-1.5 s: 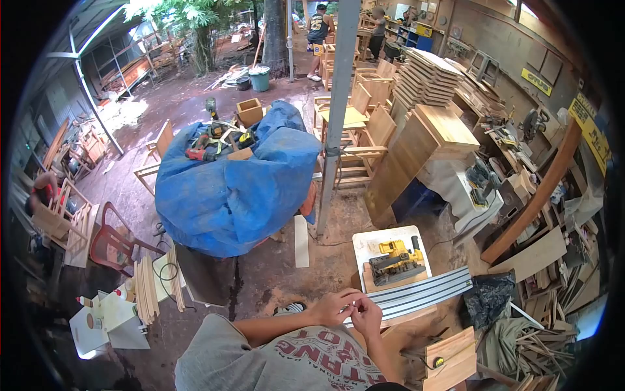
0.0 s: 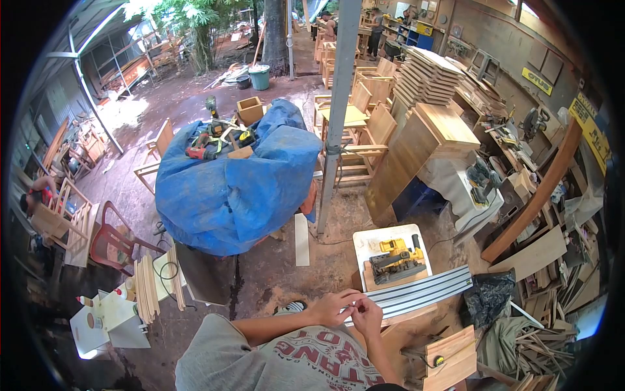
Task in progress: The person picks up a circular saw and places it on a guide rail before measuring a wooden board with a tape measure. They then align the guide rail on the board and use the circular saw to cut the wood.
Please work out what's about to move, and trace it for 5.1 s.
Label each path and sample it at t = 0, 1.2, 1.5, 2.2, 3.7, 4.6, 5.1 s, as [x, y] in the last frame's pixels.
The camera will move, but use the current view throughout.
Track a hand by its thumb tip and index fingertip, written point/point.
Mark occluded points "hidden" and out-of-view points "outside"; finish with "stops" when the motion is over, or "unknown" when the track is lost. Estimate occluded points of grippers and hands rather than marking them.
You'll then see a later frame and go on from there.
left hand: [352, 310]/[362, 297] [354, 312]/[369, 302] [357, 318]/[371, 311] [374, 374]/[381, 374] [519, 281]/[516, 282] [489, 248]/[485, 249] [517, 224]/[514, 223]
right hand: [352, 306]/[358, 307] [345, 312]/[346, 310] [346, 318]/[347, 314] [368, 373]/[366, 373] [516, 300]/[515, 301] [528, 267]/[526, 268] [531, 252]/[530, 253]

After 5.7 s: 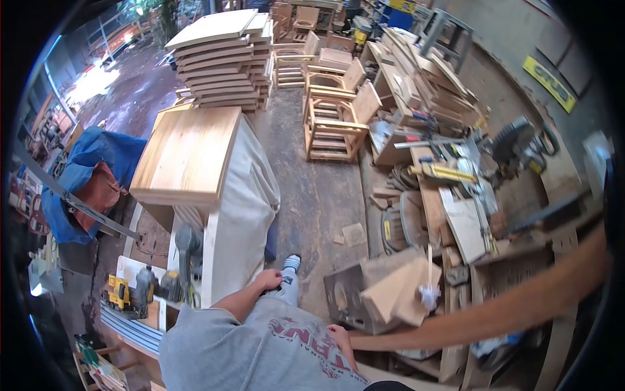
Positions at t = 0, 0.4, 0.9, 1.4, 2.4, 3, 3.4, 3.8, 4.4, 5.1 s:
wooden chair frame with backrest: [296, 61] [296, 61] [296, 61] [296, 61] [296, 61] [296, 61] [294, 42] [293, 42] [284, 32] [278, 39]
left hand: [282, 277]/[281, 276] [314, 180]/[313, 180] [284, 159]/[282, 162] [276, 150]/[273, 156] [269, 76]/[271, 81] [263, 52]/[263, 55] [271, 47]/[271, 50] [284, 54]/[286, 56] [290, 39]/[295, 43] [291, 42]/[292, 43]
right hand: [325, 326]/[325, 325] [354, 213]/[352, 213] [369, 193]/[372, 196] [322, 93]/[322, 96] [308, 51]/[308, 54] [315, 39]/[318, 40] [315, 41]/[317, 43] [314, 41]/[317, 43] [297, 34]/[299, 35] [293, 33]/[293, 35]

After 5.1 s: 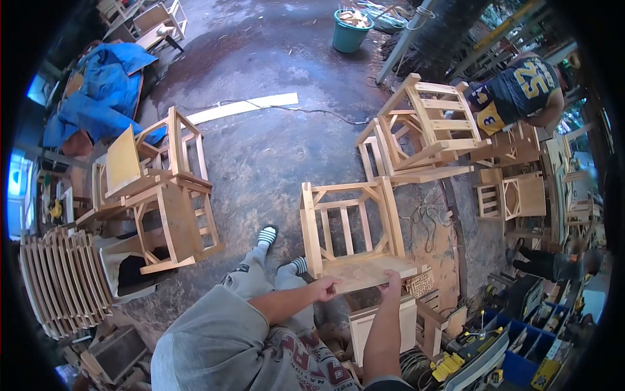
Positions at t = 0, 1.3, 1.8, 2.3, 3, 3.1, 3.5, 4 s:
wooden chair frame with backrest: [355, 235] [236, 152] [247, 159] stops
left hand: [341, 280]/[340, 281] [188, 187]/[193, 189] [262, 174]/[265, 180] [437, 217]/[431, 216] [510, 275]/[507, 275] [507, 283]/[504, 283] [516, 264]/[514, 263] [514, 317]/[512, 317]
right hand: [386, 269]/[384, 268] [227, 180]/[231, 179] [411, 286]/[411, 283] [374, 323]/[371, 325] [462, 299]/[460, 297] [464, 298]/[462, 297] [511, 315]/[509, 315] [513, 345]/[510, 349]

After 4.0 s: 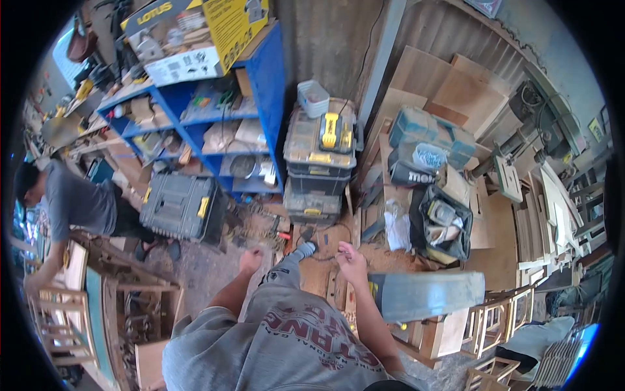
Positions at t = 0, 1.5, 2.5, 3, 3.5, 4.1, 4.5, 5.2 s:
yellow and black battery pack: [330, 130] [328, 128] [379, 219] [362, 336] outside outside outside [537, 381]
left hand: [261, 252]/[261, 250] [329, 140]/[327, 125] outside [369, 39]/[379, 47] [444, 382]/[447, 375] outside/[450, 389] outside [497, 344]/[494, 346]
right hand: [338, 255]/[342, 241] [327, 106]/[336, 105] [399, 223]/[395, 208] [376, 344]/[385, 325] outside outside outside [537, 381]/[539, 375]

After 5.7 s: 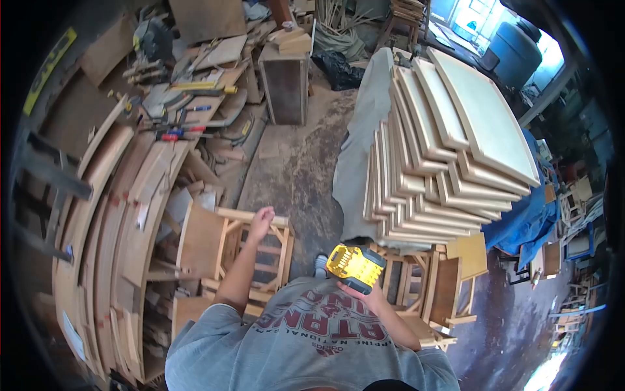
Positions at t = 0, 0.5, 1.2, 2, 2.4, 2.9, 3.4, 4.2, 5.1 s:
yellow and black battery pack: [355, 267] [343, 148] [349, 64] [379, 32] [387, 30] [401, 36] [433, 48] [465, 67] [495, 83]
left hand: [273, 213]/[273, 209] [258, 191]/[257, 194] [330, 74]/[330, 78] [331, 47]/[331, 48] [355, 35]/[353, 37] [375, 38]/[374, 40] [414, 42]/[414, 44] [462, 71]/[461, 72] [488, 82]/[486, 84]
right hand: [367, 265]/[346, 255] [359, 146]/[339, 141] [358, 66]/[349, 59] [386, 31]/[379, 33] [391, 31]/[389, 30] [405, 38]/[403, 36] [437, 51]/[436, 49] [469, 70]/[470, 70] [497, 86]/[498, 85]

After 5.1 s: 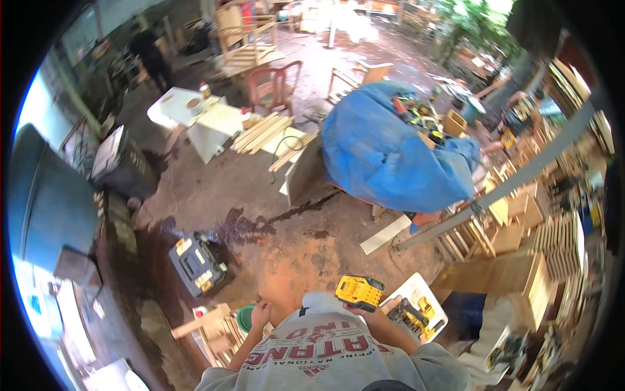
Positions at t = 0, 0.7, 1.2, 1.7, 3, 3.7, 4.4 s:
yellow and black battery pack: [359, 292] [393, 262] [387, 270] [340, 284] [420, 293] [422, 297] [425, 301]
left hand: [271, 304]/[269, 304] [334, 216]/[333, 215] [376, 218]/[375, 219] [380, 251]/[380, 252] [430, 284]/[420, 285] [431, 297]/[426, 300] [431, 297]/[425, 300]
right hand: [366, 282]/[350, 281] [403, 261]/[396, 247] [394, 291]/[397, 277] [328, 295]/[339, 289] [425, 291]/[416, 295] [425, 293]/[419, 299] [431, 300]/[423, 304]

